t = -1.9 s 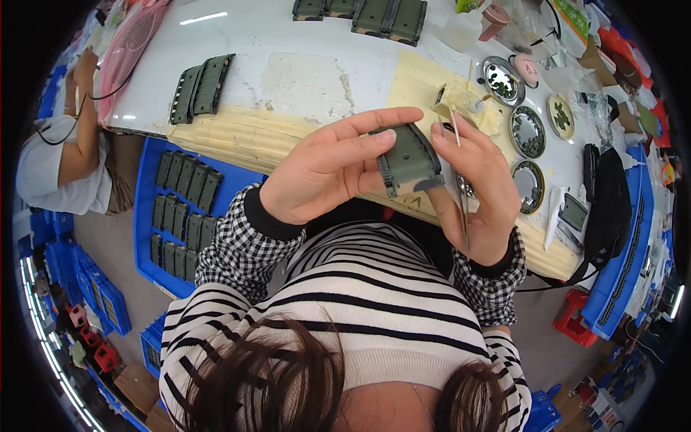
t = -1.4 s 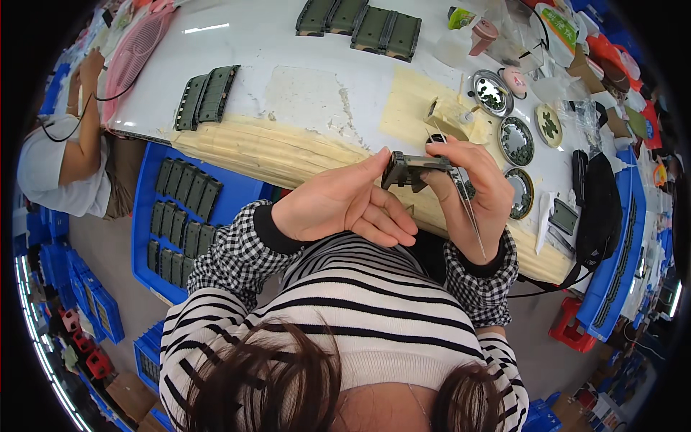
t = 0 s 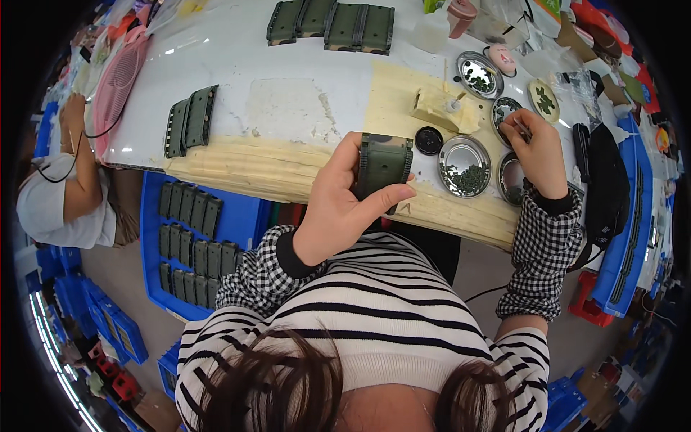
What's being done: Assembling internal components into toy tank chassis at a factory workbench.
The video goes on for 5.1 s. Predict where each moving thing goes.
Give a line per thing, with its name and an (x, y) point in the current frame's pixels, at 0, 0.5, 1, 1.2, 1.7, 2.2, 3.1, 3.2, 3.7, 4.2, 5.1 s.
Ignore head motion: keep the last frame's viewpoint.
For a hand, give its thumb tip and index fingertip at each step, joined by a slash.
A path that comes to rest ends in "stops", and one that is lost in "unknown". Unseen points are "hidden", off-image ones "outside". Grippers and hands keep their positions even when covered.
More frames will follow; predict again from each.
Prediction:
green camouflage toy tank chassis: (384, 168) (383, 171) (402, 180) (405, 178) (397, 182) (399, 179) (406, 188) (405, 191) (408, 196) (400, 180) (407, 187)
metal tweezers: (525, 134) (514, 162) (493, 210) (484, 207) (467, 223) (469, 202) (490, 213) (491, 216) (489, 226) (550, 200) (494, 216)
left hand: (406, 191)/(390, 148) (402, 190)/(389, 146) (406, 169)/(420, 169) (413, 170)/(421, 178) (407, 175)/(416, 171) (402, 195)/(388, 118) (402, 205)/(404, 130) (403, 207)/(407, 133) (404, 212)/(412, 141) (404, 187)/(402, 125) (414, 181)/(429, 186)
right hand: (506, 127)/(511, 123) (524, 117)/(530, 117) (446, 178)/(443, 163) (435, 181)/(434, 168) (428, 183)/(435, 171) (439, 162)/(445, 150) (444, 175)/(443, 159) (445, 177)/(444, 161) (447, 186)/(446, 171) (534, 185)/(538, 180) (446, 193)/(448, 169)

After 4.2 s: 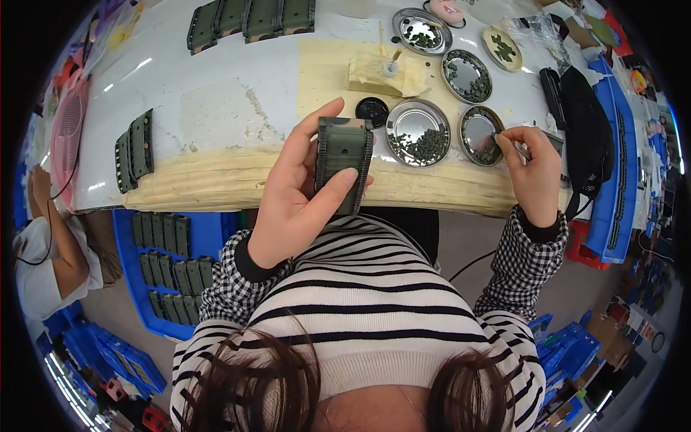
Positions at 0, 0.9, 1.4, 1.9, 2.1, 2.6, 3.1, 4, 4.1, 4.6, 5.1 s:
green camouflage toy tank chassis: (343, 164) (352, 171) (336, 169) (340, 168) (341, 167) (347, 169) (348, 170) (327, 160) (326, 163) (333, 182) (332, 183)
metal tweezers: (525, 154) (458, 185) (427, 211) (435, 200) (419, 195) (410, 203) (398, 212) (441, 85) (444, 75) (464, 136) (463, 130)
thin wooden glue stick: (396, 57) (396, 57) (396, 57) (396, 57) (396, 57) (396, 57) (396, 57) (398, 57) (396, 61) (381, 104) (381, 100)
tiny green plastic part: hidden (377, 162) (355, 154) (374, 146) (355, 134) (349, 134) hidden hidden hidden hidden hidden
left hand: (349, 172)/(336, 104) (357, 163)/(379, 164) (342, 155)/(361, 164) (347, 168)/(340, 115) (351, 178)/(322, 102) (347, 185)/(342, 110) (347, 184)/(344, 112) (327, 159)/(325, 103) (316, 151)/(328, 103) (306, 153)/(355, 120) (308, 155)/(352, 120)
right hand: (505, 140)/(509, 134) (399, 168)/(394, 142) (378, 167)/(363, 136) (381, 160)/(383, 144) (372, 147)/(374, 133) (377, 152)/(364, 131) (385, 157)/(360, 131) (431, 74)/(420, 43) (428, 73)/(413, 44) (410, 91)/(396, 80) (413, 81)/(400, 73)

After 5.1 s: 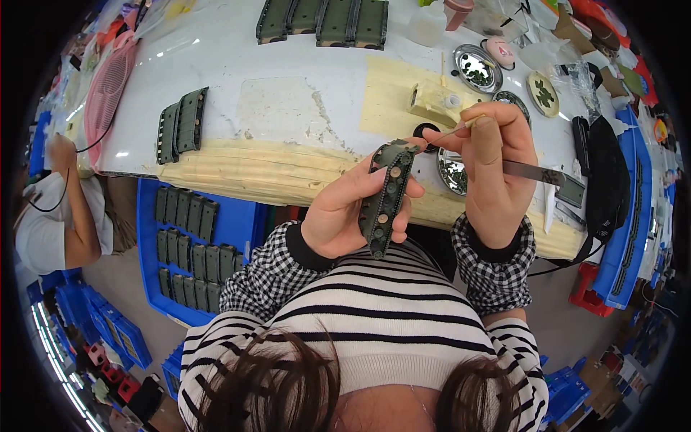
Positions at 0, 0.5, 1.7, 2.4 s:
green camouflage toy tank chassis: (387, 195) (382, 165) (388, 164) (362, 165)
thin wooden glue stick: (451, 131) (475, 99) (462, 96) (471, 99)
left hand: (371, 166)/(411, 141) (379, 172)/(386, 121) (369, 185)/(388, 135) (348, 160)/(364, 120)
right hand: (480, 120)/(467, 109) (495, 105)/(497, 99) (479, 100)/(480, 88) (488, 124)/(493, 105)

